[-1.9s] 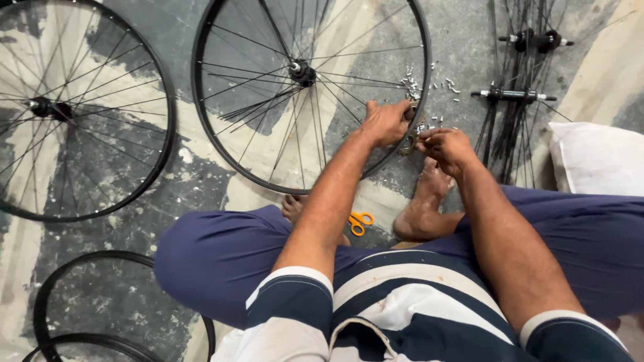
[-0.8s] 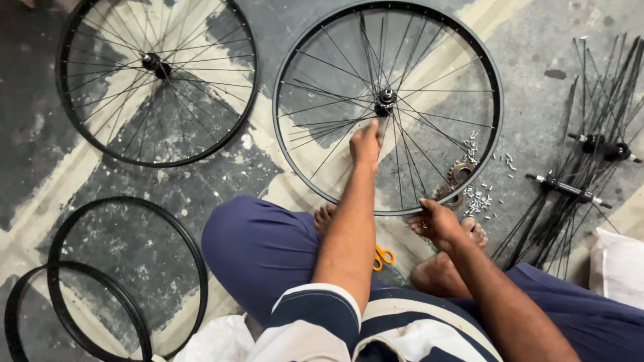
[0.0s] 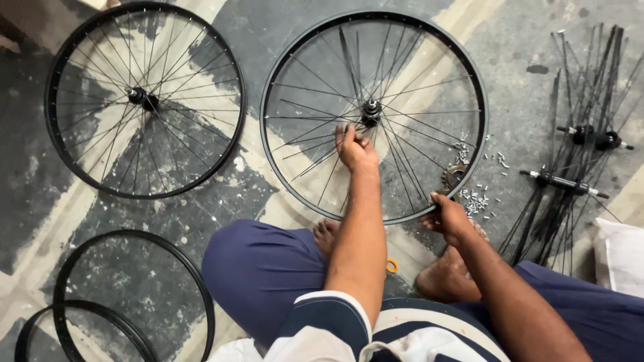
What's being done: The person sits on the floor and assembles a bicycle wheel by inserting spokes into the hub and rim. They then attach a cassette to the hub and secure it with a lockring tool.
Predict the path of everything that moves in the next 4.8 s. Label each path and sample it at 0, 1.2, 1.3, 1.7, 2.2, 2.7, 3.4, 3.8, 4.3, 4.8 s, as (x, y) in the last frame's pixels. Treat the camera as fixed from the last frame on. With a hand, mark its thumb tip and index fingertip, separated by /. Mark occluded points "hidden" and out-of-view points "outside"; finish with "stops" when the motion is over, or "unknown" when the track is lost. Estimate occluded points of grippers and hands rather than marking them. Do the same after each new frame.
partly laced black bicycle wheel: (372, 114) (367, 109) (361, 111) (360, 113) (359, 114) (360, 114) (361, 112) (361, 113) (357, 114) (355, 125)
left hand: (352, 127)/(341, 126) (427, 188)/(421, 189) (431, 180)/(427, 183) (441, 175)/(439, 178) (444, 172)/(441, 175) (445, 172)/(442, 176) (443, 170)/(438, 178) (443, 171)/(438, 178) (439, 168)/(432, 168) (429, 190)/(428, 183)
right hand: (434, 194)/(428, 205) (466, 188)/(464, 181) (468, 189)/(465, 182) (463, 180)/(461, 178) (465, 175)/(462, 182) (466, 179)/(465, 181) (459, 186)/(458, 181) (448, 188)/(448, 182) (445, 188)/(447, 185) (437, 198)/(440, 190)

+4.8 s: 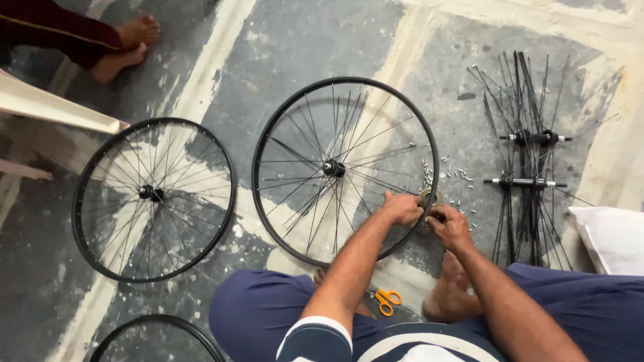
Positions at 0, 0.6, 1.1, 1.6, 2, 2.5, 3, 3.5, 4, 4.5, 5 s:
left hand: (420, 213)/(419, 207) (421, 213)/(422, 207) (422, 211)/(420, 209) (421, 209)/(422, 205) (420, 209)/(421, 203) (421, 203)/(417, 201) (420, 204)/(417, 200) (418, 200)/(415, 199) (420, 197)/(417, 196) (426, 193)/(418, 175) (409, 206)/(411, 203)
right hand: (429, 219)/(430, 211) (431, 220)/(432, 212) (429, 219)/(433, 210) (427, 215)/(431, 206) (430, 211)/(432, 206) (427, 208)/(429, 202) (425, 210)/(427, 202) (425, 210)/(428, 202) (435, 205)/(436, 199) (428, 208)/(429, 201) (428, 202)/(430, 197)

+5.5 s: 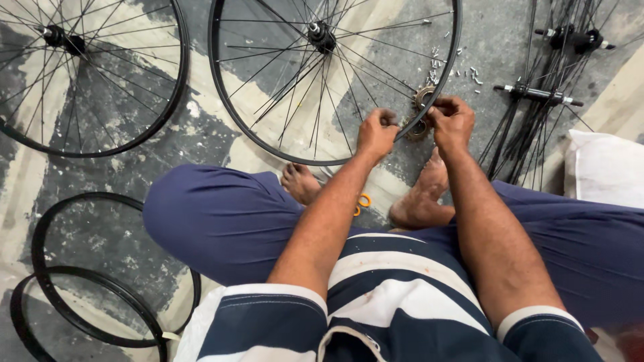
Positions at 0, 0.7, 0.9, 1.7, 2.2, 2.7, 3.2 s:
left hand: (395, 127)/(388, 116) (410, 113)/(403, 107) (412, 113)/(406, 106) (412, 113)/(405, 105) (410, 112)/(404, 105) (413, 113)/(407, 106) (417, 104)/(422, 85)
right hand: (429, 107)/(433, 102) (422, 130)/(425, 122) (421, 125)/(431, 120) (419, 126)/(429, 123) (421, 124)/(431, 123) (422, 123)/(430, 121) (426, 118)/(432, 112)

